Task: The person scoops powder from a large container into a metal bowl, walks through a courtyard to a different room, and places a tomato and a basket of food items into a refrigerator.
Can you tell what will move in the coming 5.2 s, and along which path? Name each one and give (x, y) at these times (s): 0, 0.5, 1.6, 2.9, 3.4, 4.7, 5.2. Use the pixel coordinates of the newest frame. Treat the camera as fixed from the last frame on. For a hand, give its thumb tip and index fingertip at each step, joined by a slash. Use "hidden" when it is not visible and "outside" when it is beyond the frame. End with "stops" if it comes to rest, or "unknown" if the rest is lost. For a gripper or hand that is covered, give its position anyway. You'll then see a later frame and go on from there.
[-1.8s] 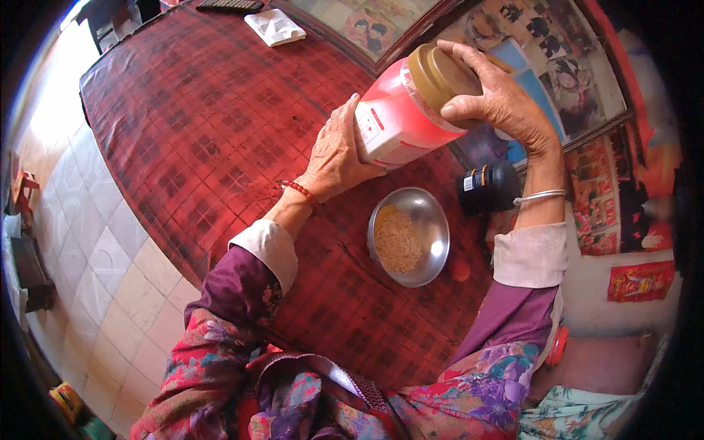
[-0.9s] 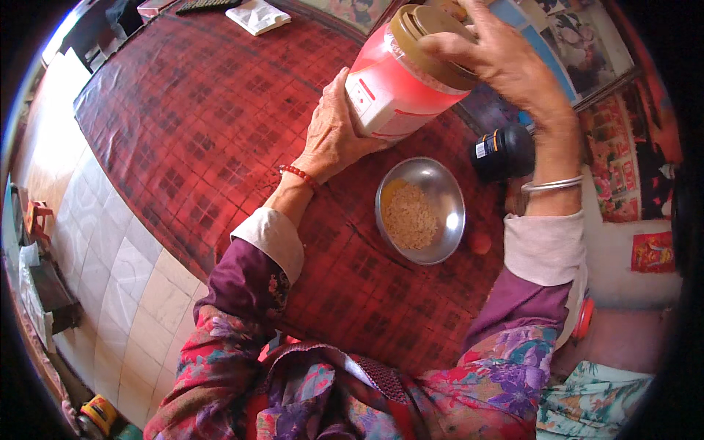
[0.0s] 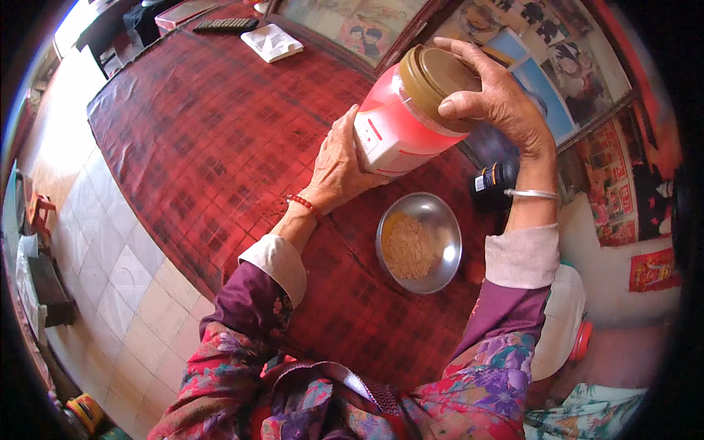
large pink and white plastic jar: (405, 123) (409, 126) (434, 115) (448, 118) stops
gold-brown jar lid: (444, 80) (447, 85) (487, 86) stops
metal bowl with oats and yellow powder: (419, 243) (419, 243) (419, 243) (419, 243) (419, 243) (235, 387) (179, 436)
red tomato: hidden hidden hidden (474, 267) (487, 273) hidden (378, 383)
left hand: (391, 177)/(356, 107) (392, 177)/(361, 108) (372, 171)/(384, 147) (363, 164)/(372, 148) (382, 191)/(378, 181) (233, 410)/(204, 381) outside/(173, 430)
right hand: (446, 104)/(440, 44) (427, 86)/(461, 48) (388, 152)/(385, 125) (459, 260)/(473, 256) (495, 266)/(489, 258) (477, 249)/(469, 235) (406, 301)/(402, 271)

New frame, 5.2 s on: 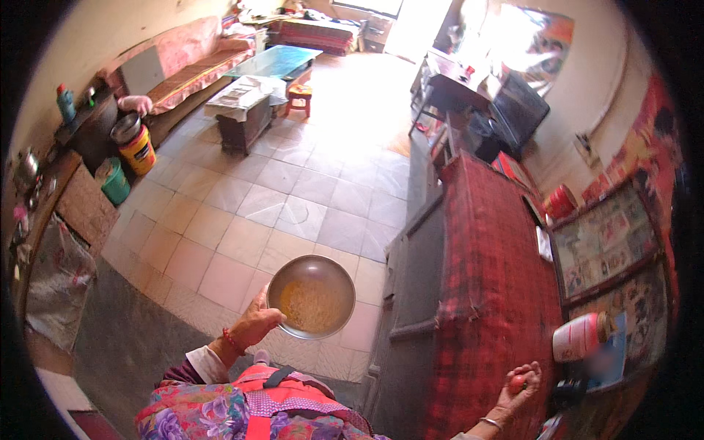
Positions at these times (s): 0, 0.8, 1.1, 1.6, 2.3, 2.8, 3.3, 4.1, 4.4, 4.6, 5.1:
metal bowl with oats and yellow powder: (310, 296) (169, 267) (162, 277) (117, 257) (83, 241) (64, 221) (52, 202) (43, 206) (43, 198) stops
red tomato: (517, 383) (346, 323) (302, 284) (234, 263) (165, 205) (127, 195) (112, 172) (89, 167) stops
left hand: (282, 319)/(286, 287) (169, 298)/(156, 283) (166, 307)/(159, 301) (126, 284)/(123, 282) (92, 261)/(88, 264) (72, 240)/(69, 246) (58, 219)/(56, 225) (49, 221)/(49, 223) (48, 212)/(48, 215) (46, 208)/(48, 212) (60, 186)/(53, 186)
right hand: (533, 373)/(536, 363) (339, 311)/(338, 305) (294, 274)/(293, 271) (227, 255)/(229, 252) (160, 198)/(162, 203) (126, 192)/(125, 192) (111, 169)/(110, 171) (88, 164)/(90, 167) (90, 168)/(89, 164) (90, 167)/(90, 164) (89, 161)/(91, 164)

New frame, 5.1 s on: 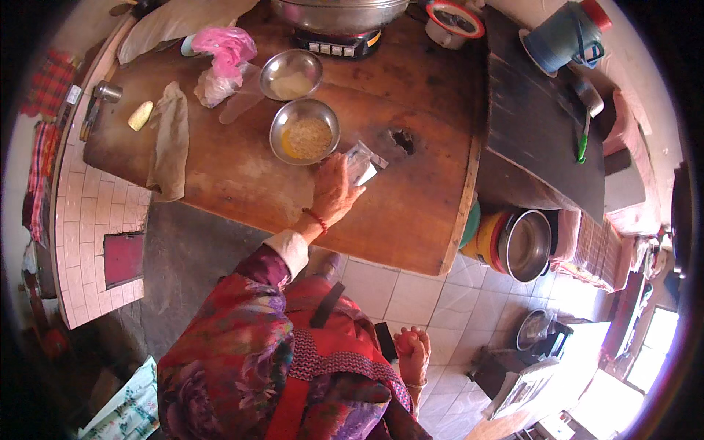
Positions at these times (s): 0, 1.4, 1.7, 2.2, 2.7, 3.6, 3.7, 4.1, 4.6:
red tomato: (405, 344) (400, 341) (400, 346) (399, 353) (403, 336) (407, 270) (411, 241) (394, 131) (401, 139)
silver foil packet: (361, 164) (350, 189) (407, 143) (397, 162) stops
left hand: (358, 186)/(347, 157) (357, 185)/(356, 184) (401, 158)/(397, 126) (390, 201)/(391, 168) (340, 202)/(337, 178) (339, 191)/(332, 168) (337, 192)/(329, 170) (339, 196)/(332, 174) (346, 202)/(338, 178)
right hand: (415, 339)/(415, 330) (404, 336)/(407, 328) (397, 342)/(405, 336) (401, 346)/(411, 340) (421, 327)/(410, 321) (405, 272)/(408, 259) (407, 248)/(412, 234) (394, 142)/(396, 121) (393, 167)/(414, 136)

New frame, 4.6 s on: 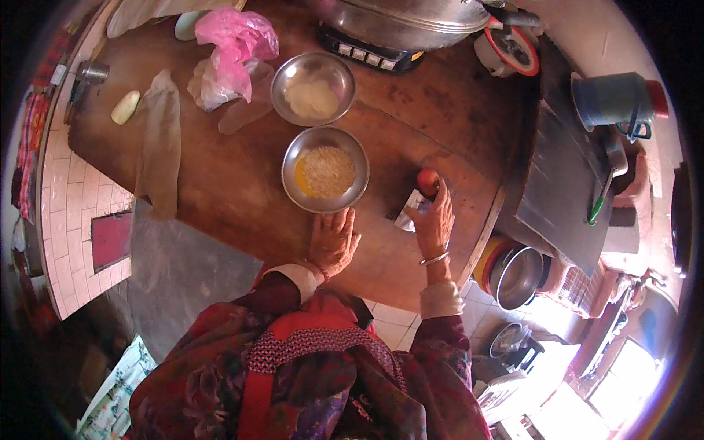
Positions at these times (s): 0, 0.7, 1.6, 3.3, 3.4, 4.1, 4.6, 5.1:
red tomato: (428, 179) (430, 177) hidden (439, 431) (443, 430) (453, 439) outside outside
left hand: (357, 238)/(352, 212) (362, 241)/(357, 213) (343, 219)/(343, 196) (458, 405)/(458, 398) (457, 416)/(456, 410) outside outside outside
right hand: (413, 208)/(443, 180) (428, 182)/(432, 167) (393, 334)/(389, 333) (440, 434)/(443, 427) (444, 432)/(447, 427) outside outside outside

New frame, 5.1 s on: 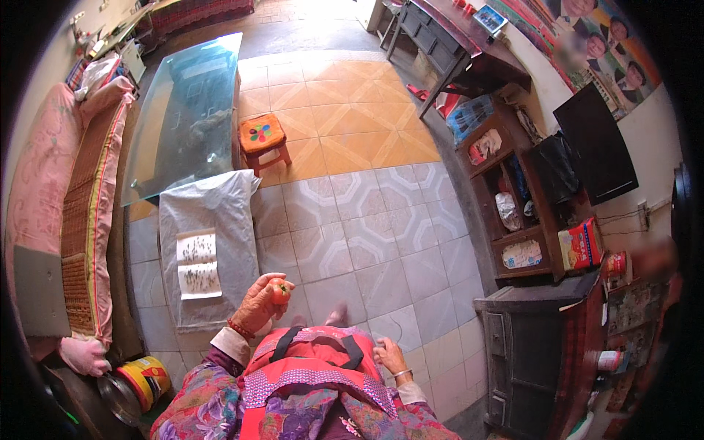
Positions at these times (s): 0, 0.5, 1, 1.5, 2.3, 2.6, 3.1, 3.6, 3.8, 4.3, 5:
red tomato: (279, 291) (318, 200) (322, 122) (330, 71) (332, 25) (332, 10) (331, 2) outside outside outside outside
left hand: (267, 284)/(283, 276) (312, 201)/(311, 186) (317, 119)/(319, 115) (322, 64)/(326, 68) (328, 21)/(327, 24) (330, 7)/(329, 10) (329, 1)/(327, 2) outside outside outside outside
right hand: (375, 348)/(377, 341) (414, 287)/(414, 284) (402, 202)/(401, 201) (414, 177)/(414, 177) (393, 84)/(392, 87) (399, 83)/(399, 86) (385, 44)/(385, 47) (371, 28)/(372, 31) (369, 27)/(370, 31) (355, 10)/(355, 12) outside/(346, 1)

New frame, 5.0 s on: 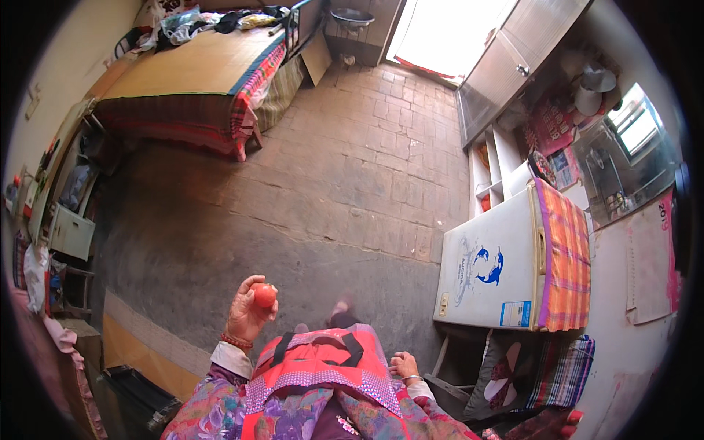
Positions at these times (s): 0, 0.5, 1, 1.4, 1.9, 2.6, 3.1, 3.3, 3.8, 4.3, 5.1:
red tomato: (263, 295) (313, 187) (338, 96) (363, 74) (373, 55) (389, 27) (394, 25) (399, 20) (404, 16) (412, 10) (399, 7)
mesh door curtain with bamboo crossbar: (449, 31) (449, 31) (449, 31) (449, 31) (449, 31) (449, 31) (449, 31) (449, 31) outside outside outside
left hand: (250, 291)/(261, 277) (307, 184)/(307, 175) (333, 91)/(335, 91) (360, 69)/(361, 69) (372, 52)/(372, 53) (389, 25)/(387, 26) (393, 23)/(394, 25) (398, 18)/(399, 19) (403, 14)/(404, 15) (411, 8)/(411, 9) (401, 6)/(400, 7)
right hand: (393, 359)/(394, 355) (418, 272)/(418, 270) (420, 207)/(419, 208) (415, 188)/(415, 191) (431, 128)/(433, 130) (423, 114)/(421, 119) (439, 42)/(440, 44) (441, 23)/(441, 25) outside outside outside

